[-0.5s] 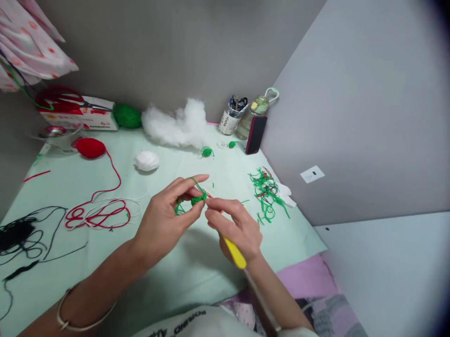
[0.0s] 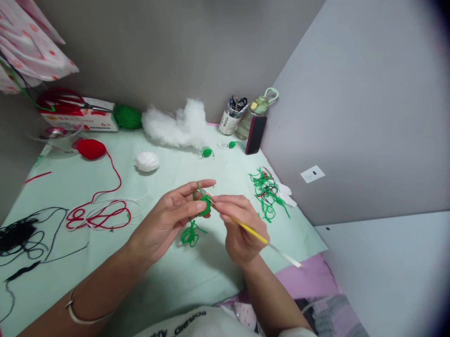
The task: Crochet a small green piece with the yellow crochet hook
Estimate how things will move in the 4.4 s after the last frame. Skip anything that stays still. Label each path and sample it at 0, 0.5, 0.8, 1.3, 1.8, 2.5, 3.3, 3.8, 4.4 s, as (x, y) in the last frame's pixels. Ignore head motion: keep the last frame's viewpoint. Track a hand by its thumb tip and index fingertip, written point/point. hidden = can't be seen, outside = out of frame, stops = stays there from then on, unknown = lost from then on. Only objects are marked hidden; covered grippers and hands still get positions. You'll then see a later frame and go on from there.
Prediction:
yellow crochet hook: (253, 233) (256, 212) (229, 241) (250, 204) (248, 209) (250, 157) (168, 238) stops
small green crochet piece with red clip: (205, 206) (210, 210) (202, 213) (211, 206) (208, 206) (199, 200) (192, 193) (189, 194) (191, 191)
left hand: (210, 201)/(214, 184) (217, 206)/(220, 187) (210, 196)/(214, 184) (216, 202)/(212, 197) (219, 205)/(211, 198) (205, 193)/(202, 189) (196, 186)/(193, 186) (196, 192)/(195, 193) (194, 185)/(192, 188)
right hand: (223, 214)/(216, 206) (227, 204)/(217, 203) (215, 209)/(203, 203) (223, 199)/(213, 199) (223, 195)/(214, 194) (231, 158)/(224, 165) (196, 177)/(200, 184) (193, 189)/(200, 202) (209, 175)/(208, 191)

